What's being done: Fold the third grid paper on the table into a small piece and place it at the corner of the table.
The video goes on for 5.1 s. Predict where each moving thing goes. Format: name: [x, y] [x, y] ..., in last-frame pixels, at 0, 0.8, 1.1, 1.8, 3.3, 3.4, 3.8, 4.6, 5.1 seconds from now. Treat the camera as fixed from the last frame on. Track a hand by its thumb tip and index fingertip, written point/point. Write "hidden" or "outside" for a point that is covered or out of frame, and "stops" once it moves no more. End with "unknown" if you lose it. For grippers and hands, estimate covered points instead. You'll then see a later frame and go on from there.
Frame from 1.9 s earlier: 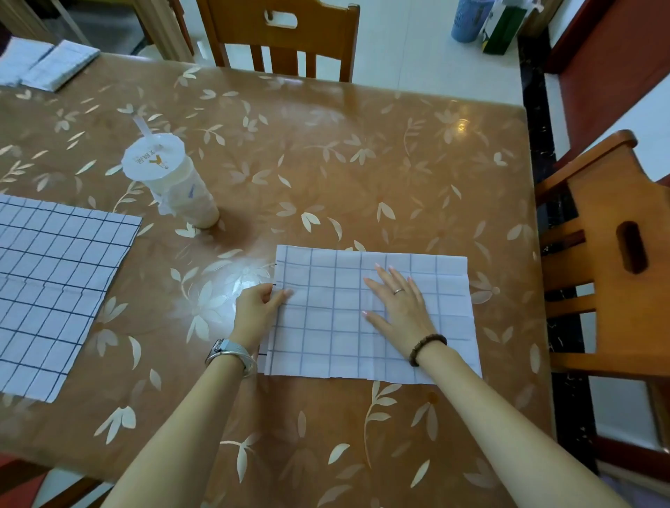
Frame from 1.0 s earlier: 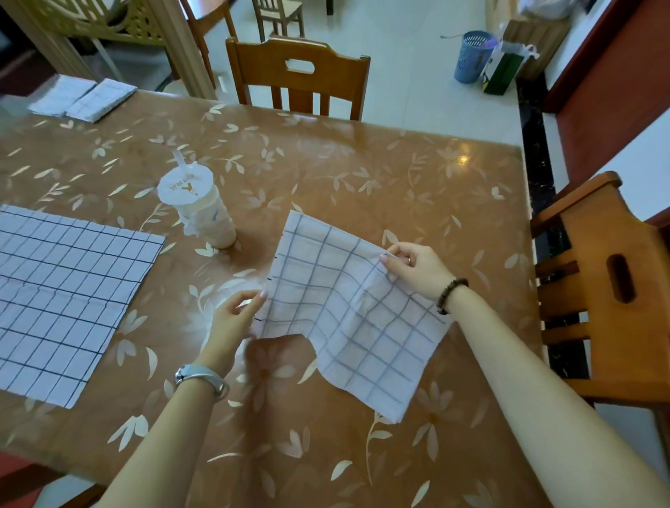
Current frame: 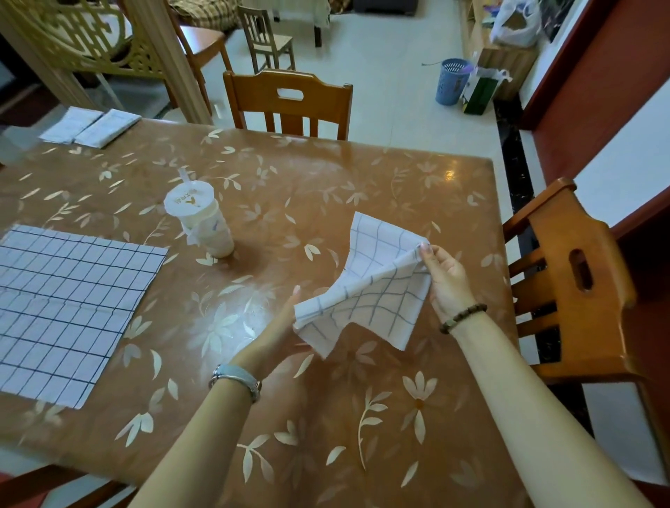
white grid paper: [372, 288] [362, 297] [354, 286] [352, 275] [346, 330] [344, 329] stops
left hand: [308, 297]/[330, 306] [296, 266]/[305, 269] [292, 252]/[296, 253] [294, 305]/[293, 310] [292, 319]/[293, 319] [294, 317]/[292, 316] [303, 319]/[300, 320] [304, 322]/[295, 321] [304, 318]/[306, 318]
right hand: [418, 244]/[416, 256] [427, 243]/[420, 271] [421, 240]/[415, 257] [412, 289]/[413, 307] [355, 299]/[349, 292] [338, 297]/[331, 291] [310, 297]/[306, 285] [311, 288]/[314, 285] [308, 287]/[312, 278]

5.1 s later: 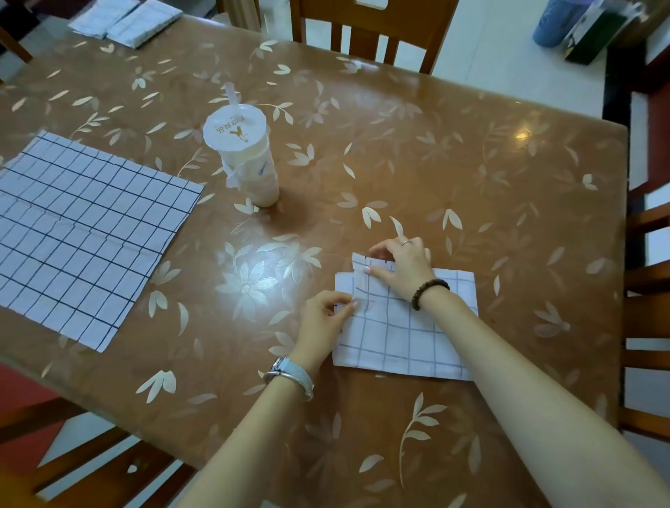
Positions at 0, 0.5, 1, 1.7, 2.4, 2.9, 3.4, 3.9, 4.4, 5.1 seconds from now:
white grid paper: [403, 319] [414, 330] [413, 363] [408, 428] [401, 413] [399, 415] [399, 415] [400, 418] [407, 412] [431, 353]
left hand: [356, 303]/[360, 303] [355, 322]/[357, 323] [339, 387]/[329, 374] [346, 488]/[354, 495] [339, 486]/[342, 492] [333, 484]/[339, 494] [336, 487]/[332, 500] [337, 490]/[338, 495] [340, 470]/[347, 457] [355, 339]/[376, 337]
right hand: [365, 264]/[370, 254] [388, 283]/[394, 283] [399, 410]/[412, 411] outside [348, 432]/[331, 393] [358, 484]/[332, 451] [356, 377]/[340, 343] [391, 419]/[371, 411] [428, 411]/[410, 402] [466, 402]/[461, 394]

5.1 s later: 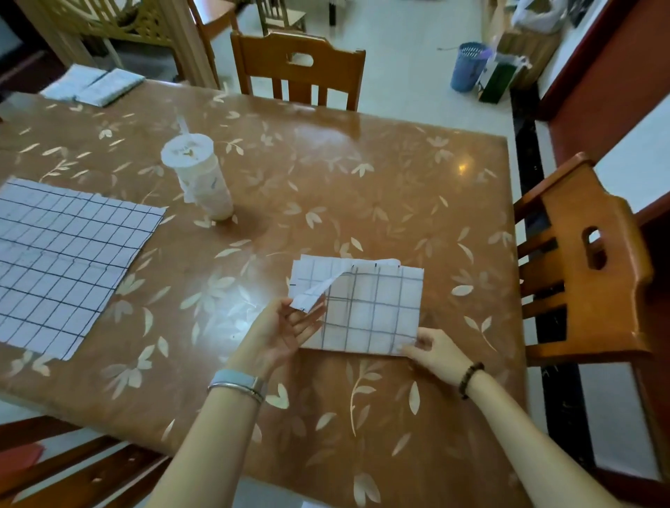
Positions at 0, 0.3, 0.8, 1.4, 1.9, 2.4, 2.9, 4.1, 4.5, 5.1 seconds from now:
white grid paper: [362, 307] [357, 295] [348, 299] [345, 300] [345, 300] [343, 300] [345, 300] [349, 297] [351, 311] [350, 354]
left hand: [298, 302]/[315, 299] [286, 298]/[295, 296] [294, 307]/[290, 302] [337, 310]/[340, 288] [350, 317]/[346, 285] [331, 304]/[309, 272] [350, 306]/[331, 274] [334, 342]/[343, 307] [338, 339]/[343, 308] [316, 363]/[336, 349]
right hand: [398, 347]/[393, 340] [400, 316]/[396, 317] [391, 309]/[397, 318] [391, 308]/[398, 312] [354, 304]/[358, 277] [363, 293]/[391, 265] [359, 297]/[378, 268] [395, 294]/[391, 299] [408, 295]/[395, 304] [388, 338]/[379, 330]

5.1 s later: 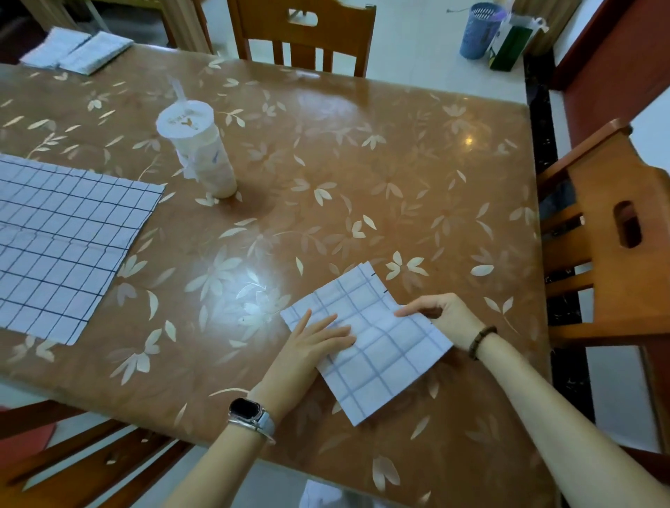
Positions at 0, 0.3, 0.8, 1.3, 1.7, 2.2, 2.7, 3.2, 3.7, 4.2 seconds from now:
white grid paper: [366, 340] [360, 345] [361, 355] [354, 327] [350, 322] stops
left hand: [331, 350]/[352, 335] [321, 374]/[336, 353] [312, 394]/[320, 378] [308, 362]/[317, 364] [299, 330]/[300, 340] [298, 331]/[297, 338] [316, 331]/[321, 307] [344, 331]/[316, 300] [333, 333]/[302, 300] [301, 328]/[282, 310]
right hand: [406, 323]/[397, 315] [411, 338]/[398, 329] [413, 356]/[402, 349] [404, 338]/[412, 341] [395, 315]/[401, 323] [394, 309]/[404, 318] [378, 311]/[371, 288] [348, 325]/[344, 292] [359, 325]/[350, 289] [392, 328]/[394, 315]

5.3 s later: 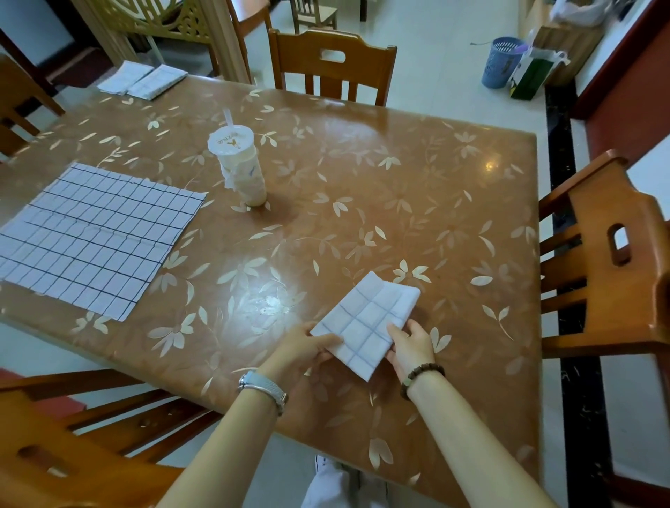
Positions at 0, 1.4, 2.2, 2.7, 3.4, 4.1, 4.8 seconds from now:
white grid paper: [366, 323] [250, 470] outside outside outside outside outside
left hand: [340, 342]/[335, 333] [207, 459]/[222, 458] outside outside outside outside outside
right hand: [387, 325]/[388, 318] [270, 447]/[264, 435] outside outside outside outside outside

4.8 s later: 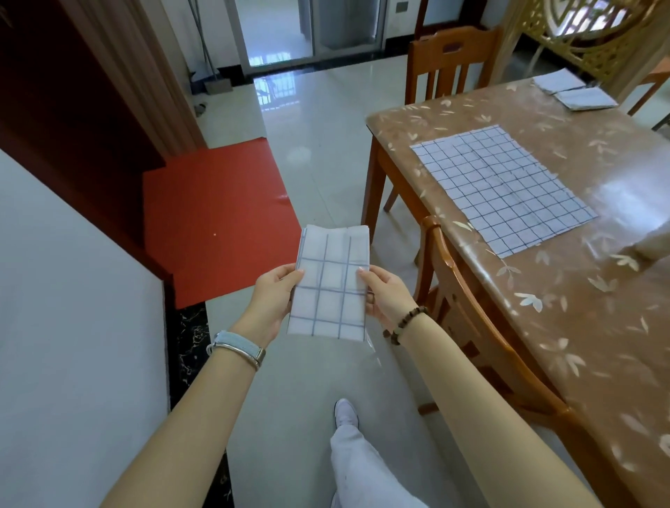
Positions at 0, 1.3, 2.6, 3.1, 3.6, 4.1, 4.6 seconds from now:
white grid paper: [330, 282] [290, 135] [315, 79] [311, 50] [317, 30] [351, 10] outside
left hand: [303, 271]/[309, 269] [269, 128]/[273, 127] [298, 72]/[299, 73] [300, 41]/[304, 42] [307, 20]/[311, 23] [343, 1]/[345, 7] outside
right hand: [358, 269]/[349, 268] [311, 127]/[307, 127] [330, 73]/[326, 76] [326, 49]/[322, 47] [331, 29]/[327, 28] [364, 8]/[361, 5] outside

